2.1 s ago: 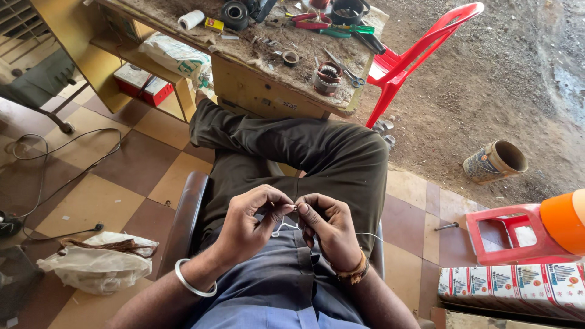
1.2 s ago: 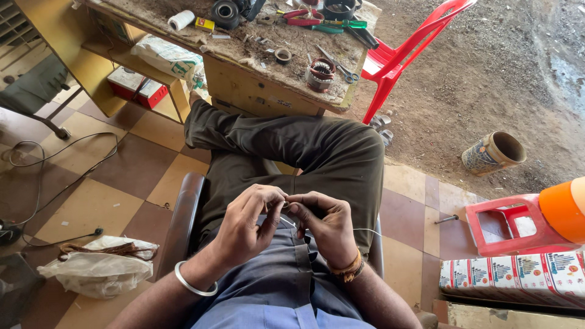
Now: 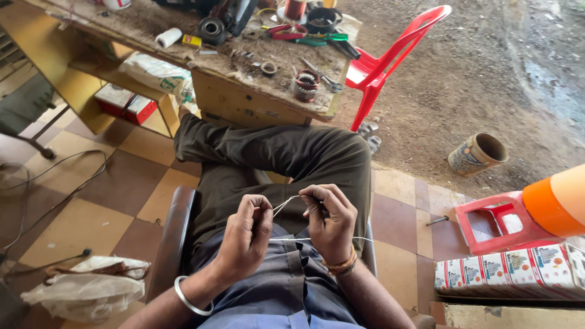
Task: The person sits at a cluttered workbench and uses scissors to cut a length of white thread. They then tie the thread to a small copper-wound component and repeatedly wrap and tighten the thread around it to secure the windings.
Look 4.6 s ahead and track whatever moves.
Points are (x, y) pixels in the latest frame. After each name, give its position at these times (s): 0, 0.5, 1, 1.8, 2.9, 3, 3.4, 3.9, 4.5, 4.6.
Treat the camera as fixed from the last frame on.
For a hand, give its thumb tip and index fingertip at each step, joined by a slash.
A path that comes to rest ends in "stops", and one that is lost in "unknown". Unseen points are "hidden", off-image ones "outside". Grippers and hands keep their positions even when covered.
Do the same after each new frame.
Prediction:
length of white thread: (285, 208) (294, 209) (303, 212) (325, 166) (311, 144) (311, 141) (311, 135) (313, 141) stops
left hand: (271, 211)/(270, 206) (284, 214)/(282, 212) (296, 231)/(295, 229) (318, 104)/(319, 82) (299, 109)/(305, 97) (307, 95)/(302, 98) (308, 86)/(305, 86) (304, 81)/(310, 77) (303, 117)/(291, 115) (304, 122)/(295, 121)
right hand: (304, 196)/(304, 192) (313, 196)/(308, 192) (333, 178)/(335, 175) (335, 103)/(334, 105) (306, 118)/(310, 114) (305, 118)/(309, 110) (316, 112)/(319, 106) (311, 92)/(312, 83) (307, 83)/(310, 76) (309, 75)/(312, 69)

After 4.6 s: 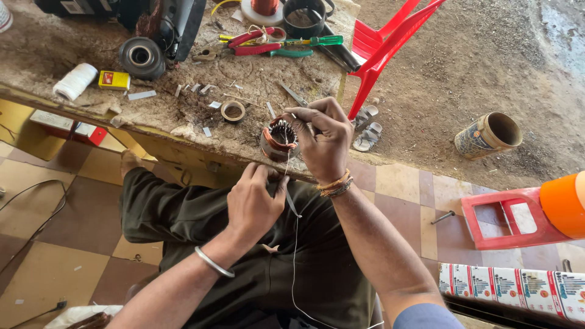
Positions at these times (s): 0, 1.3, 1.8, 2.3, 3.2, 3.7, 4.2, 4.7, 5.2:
length of white thread: (298, 217) outside outside outside (285, 308) (282, 317) (271, 306) (279, 303) (278, 282)
left hand: (285, 178)/(274, 176) outside outside outside (317, 227)/(315, 236) (299, 245)/(301, 242) (284, 265)/(267, 250) (291, 289)/(293, 282) (280, 289)/(283, 287)
right hand: (287, 117)/(291, 110) outside outside outside (328, 241)/(332, 236) (315, 291)/(317, 289) (306, 278)/(307, 275) (300, 316)/(305, 319) (289, 254)/(284, 251)

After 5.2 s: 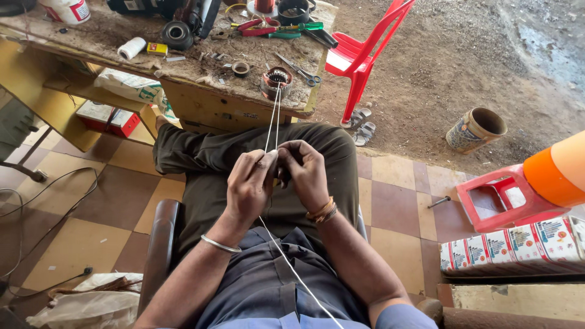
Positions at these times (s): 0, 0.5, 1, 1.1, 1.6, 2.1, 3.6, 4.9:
length of white thread: (271, 164) (273, 166) (272, 186) (270, 192) (275, 194) (279, 188) (274, 158) (266, 194)
left hand: (272, 162)/(273, 149) (273, 160)/(270, 157) (272, 162)/(278, 164) (273, 164)/(277, 166) (282, 172)/(285, 174) (289, 180)/(291, 194) (266, 166)/(268, 153) (265, 157)/(265, 158)
right hand: (280, 152)/(277, 152) (280, 160)/(276, 153) (282, 168)/(284, 160) (282, 169)/(283, 162) (290, 184)/(293, 181) (290, 199)/(294, 196) (285, 147)/(286, 144) (275, 165)/(276, 158)

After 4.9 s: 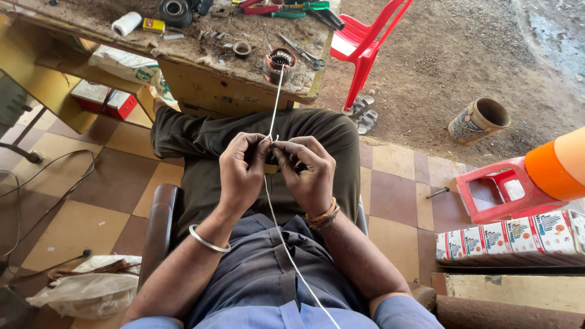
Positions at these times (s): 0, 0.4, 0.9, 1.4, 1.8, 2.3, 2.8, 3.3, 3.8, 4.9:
length of white thread: (267, 181) (270, 179) (276, 192) (282, 180) (284, 176) (309, 184) (300, 209) (310, 129) (299, 114) (291, 135)
left hand: (267, 142)/(267, 143) (268, 146)/(270, 145) (278, 154)/(277, 151) (282, 161)/(281, 157) (282, 163)/(279, 162) (310, 237)/(308, 230) (275, 152)/(275, 149) (295, 61)/(298, 57) (280, 77)/(283, 68) (283, 76)/(284, 69)
right hand: (277, 151)/(278, 143) (280, 147)/(280, 142) (292, 158)/(294, 156) (291, 178)/(290, 180) (312, 165)/(305, 178) (307, 156)/(294, 172) (287, 164)/(290, 167) (326, 101)/(317, 103) (303, 98)/(300, 92) (288, 142)/(294, 145)

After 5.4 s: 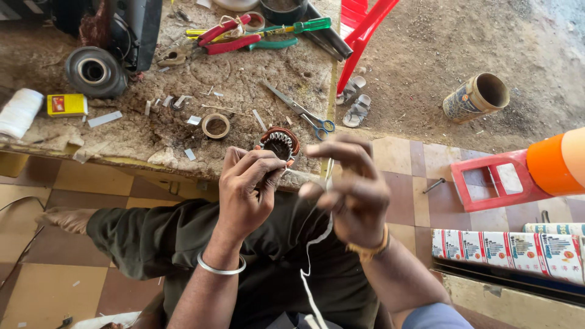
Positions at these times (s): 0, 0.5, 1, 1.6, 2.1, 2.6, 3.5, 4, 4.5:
length of white thread: (322, 233) (297, 235) (295, 237) (293, 244) (293, 235) (292, 236) (291, 244) (294, 237) (291, 238)
right hand: (332, 219)/(319, 210) (300, 193)/(302, 178) (293, 196)/(290, 192) (287, 203)/(292, 198) (296, 166)/(296, 158) (298, 167)/(298, 159) (290, 195)/(289, 186) (293, 171)/(296, 167) (299, 163)/(303, 163)

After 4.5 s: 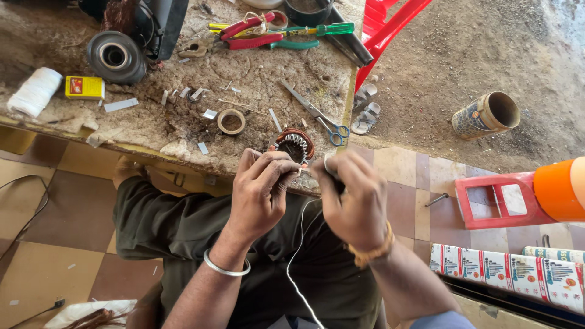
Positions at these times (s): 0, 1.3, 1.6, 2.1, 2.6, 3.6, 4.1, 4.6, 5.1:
length of white thread: (301, 242) (296, 244) (296, 247) (297, 246) (292, 246) (292, 247) (294, 243) (301, 262) (301, 262)
right hand: (316, 167)/(320, 167) (317, 184)/(320, 183) (298, 207)/(302, 199) (310, 189)/(320, 188) (316, 181)/(322, 182) (310, 160)/(319, 157) (297, 320)/(299, 285) outside/(510, 310) (458, 299)/outside

